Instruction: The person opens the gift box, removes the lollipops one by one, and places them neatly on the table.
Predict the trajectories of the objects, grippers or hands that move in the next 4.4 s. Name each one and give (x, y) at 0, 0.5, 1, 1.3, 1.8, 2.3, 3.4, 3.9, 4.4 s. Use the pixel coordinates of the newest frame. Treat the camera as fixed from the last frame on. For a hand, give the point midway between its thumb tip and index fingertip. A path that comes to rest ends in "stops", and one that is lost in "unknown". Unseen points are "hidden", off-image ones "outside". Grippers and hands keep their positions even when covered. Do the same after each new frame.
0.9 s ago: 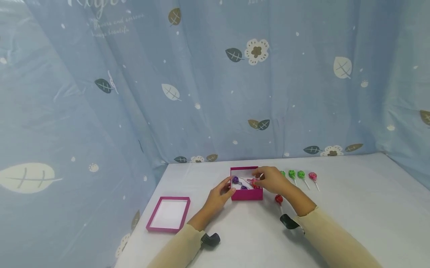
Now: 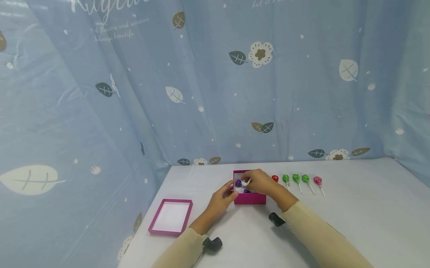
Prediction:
purple lollipop: (247, 191) (247, 191) (243, 188) (244, 184) (245, 176) (251, 172) (275, 184) (286, 190) (292, 197)
right hand: (242, 187) (243, 192) (241, 194) (239, 191) (239, 177) (246, 172) (272, 184) (283, 190) (289, 197)

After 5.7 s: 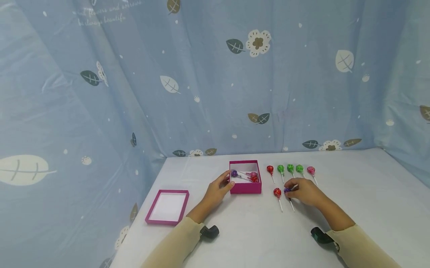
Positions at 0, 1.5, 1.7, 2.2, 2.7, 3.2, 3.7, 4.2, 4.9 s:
purple lollipop: (235, 174) (235, 174) (235, 174) (234, 174) (234, 174) (233, 174) (235, 172) (237, 170) (245, 163)
right hand: (285, 194) (246, 173) (240, 173) (233, 174) (230, 177) (231, 179) (232, 176) (233, 172) (241, 164)

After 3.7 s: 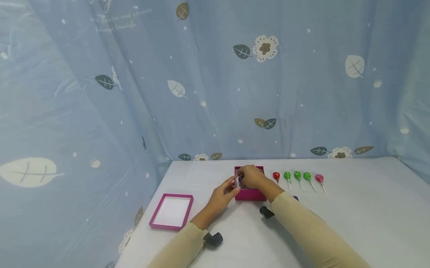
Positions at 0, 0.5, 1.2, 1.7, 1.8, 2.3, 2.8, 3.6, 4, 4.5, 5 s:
purple lollipop: (241, 177) (243, 175) (251, 168) (259, 173) (261, 175) (273, 180) (284, 186) (297, 191) (304, 196) (306, 200) (306, 201)
right hand: (237, 181) (238, 176) (246, 169) (255, 173) (258, 174) (270, 180) (280, 186) (295, 193) (302, 197) (304, 201) (304, 202)

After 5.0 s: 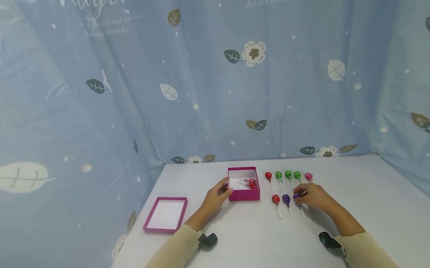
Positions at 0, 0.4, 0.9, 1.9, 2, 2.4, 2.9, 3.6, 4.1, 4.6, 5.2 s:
red lollipop: (253, 185) (253, 185) (253, 185) (253, 185) (253, 185) hidden hidden (243, 179) (257, 171) (276, 174) (298, 181)
right hand: (295, 200) (295, 201) (295, 200) (257, 179) (250, 178) (244, 184) (244, 188) (241, 185) (253, 174) (275, 172) (296, 179)

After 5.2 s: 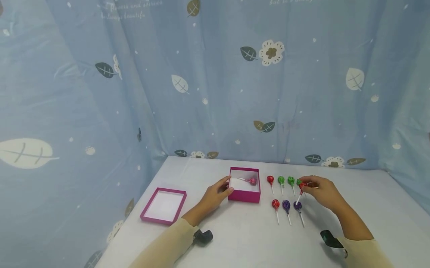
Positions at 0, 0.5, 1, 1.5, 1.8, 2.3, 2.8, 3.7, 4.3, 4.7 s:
red lollipop: (302, 188) (309, 202) (310, 209) stops
pink lollipop: (252, 181) (252, 181) (252, 181) (252, 181) (252, 181) (252, 181) (252, 181) (250, 180) (250, 174) (254, 170)
right hand: (300, 186) (307, 201) (307, 207) (308, 209) (309, 208) (299, 196) (252, 177) (251, 183) (249, 177) (252, 171)

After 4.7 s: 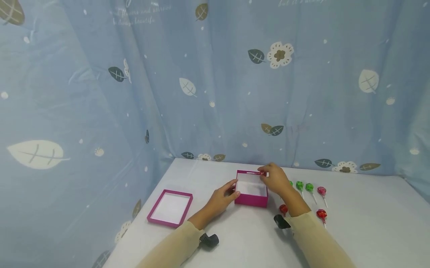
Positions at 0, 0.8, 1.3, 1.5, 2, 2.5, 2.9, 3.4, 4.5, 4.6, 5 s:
pink lollipop: (261, 173) (262, 174) (265, 175) (268, 176) (277, 179) (289, 183) (298, 187) (308, 193) (331, 207) (333, 209) (335, 213)
right hand: (259, 175) (261, 172) (264, 173) (266, 173) (276, 176) (287, 180) (296, 185) (306, 190) (331, 206) (332, 207) (333, 212)

